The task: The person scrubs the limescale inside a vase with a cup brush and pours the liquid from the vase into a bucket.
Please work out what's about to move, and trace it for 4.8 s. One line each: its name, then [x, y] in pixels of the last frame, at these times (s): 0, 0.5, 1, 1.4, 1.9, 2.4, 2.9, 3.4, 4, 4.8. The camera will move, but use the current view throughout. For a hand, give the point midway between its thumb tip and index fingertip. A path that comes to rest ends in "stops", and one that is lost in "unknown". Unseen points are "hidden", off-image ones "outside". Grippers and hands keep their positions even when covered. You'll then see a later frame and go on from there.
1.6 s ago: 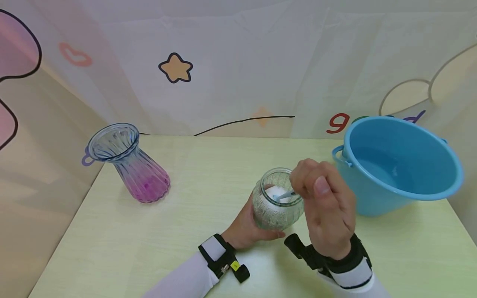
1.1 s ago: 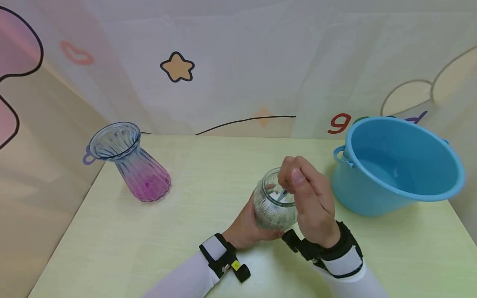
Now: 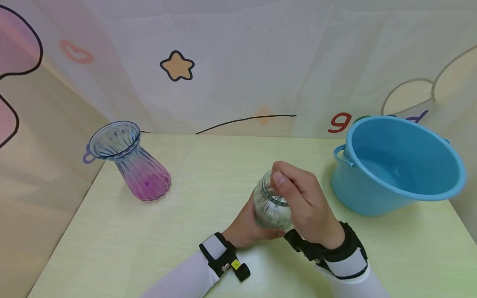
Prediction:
cup brush with white sponge head and blue handle: [278, 193] [287, 194] [300, 197] [298, 197] [286, 196] [280, 195] [275, 193] hidden hidden hidden
right hand: [280, 184] [301, 181] [334, 193] [328, 192] [302, 187] [288, 187] [281, 188] [280, 188] stops

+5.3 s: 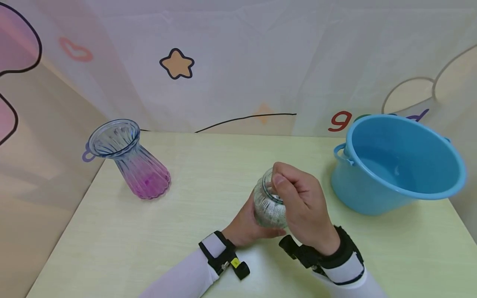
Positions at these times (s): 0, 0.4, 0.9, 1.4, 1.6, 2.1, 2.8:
clear ribbed glass vase: [271, 203] [272, 203] [271, 203] [278, 201] stops
cup brush with white sponge head and blue handle: hidden hidden hidden [286, 195] [285, 196] [288, 196] [298, 188]
right hand: [280, 186] [280, 186] [279, 186] [291, 187] [293, 187] [298, 184] [320, 179]

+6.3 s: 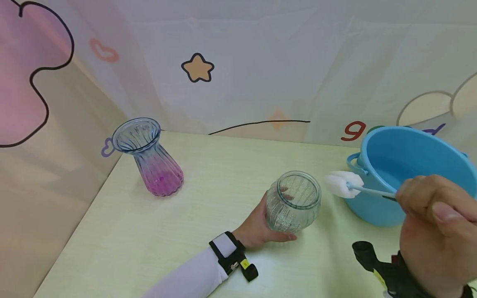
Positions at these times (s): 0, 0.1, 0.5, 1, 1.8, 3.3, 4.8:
cup brush with white sponge head and blue handle: hidden hidden [343, 180] [333, 177] [324, 177] [337, 197] [336, 202]

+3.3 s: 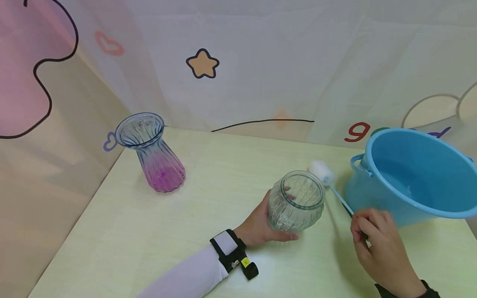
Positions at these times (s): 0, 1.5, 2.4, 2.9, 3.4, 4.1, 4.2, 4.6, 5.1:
right hand: [352, 230] [350, 237] [312, 211] [295, 200] [294, 200] [292, 203] stops

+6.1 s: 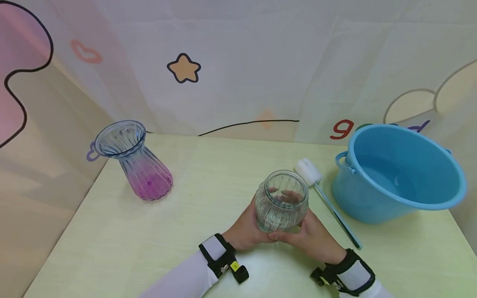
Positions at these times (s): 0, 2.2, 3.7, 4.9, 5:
clear ribbed glass vase: [282, 204] [366, 177] [362, 171] [376, 171] [377, 171]
left hand: [279, 208] [325, 191] [336, 176] [363, 173] [366, 173]
right hand: [277, 207] [358, 176] [357, 174] [364, 177] [366, 178]

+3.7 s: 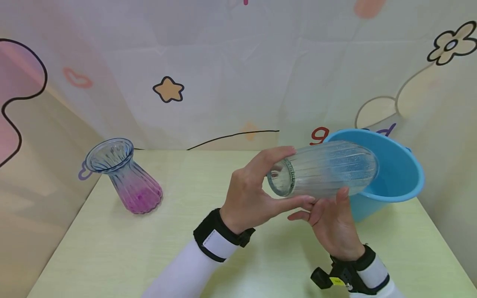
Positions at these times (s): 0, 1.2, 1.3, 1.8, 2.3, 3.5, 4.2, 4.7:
clear ribbed glass vase: [325, 170] [335, 168] [336, 168] [342, 168] [344, 167] [323, 171] [307, 174] [288, 177]
left hand: [301, 175] [322, 170] [323, 170] [332, 168] [335, 169] [295, 179] [277, 188] [270, 191]
right hand: [324, 173] [329, 175] [331, 176] [338, 174] [338, 176] [322, 172] [301, 176] [279, 184]

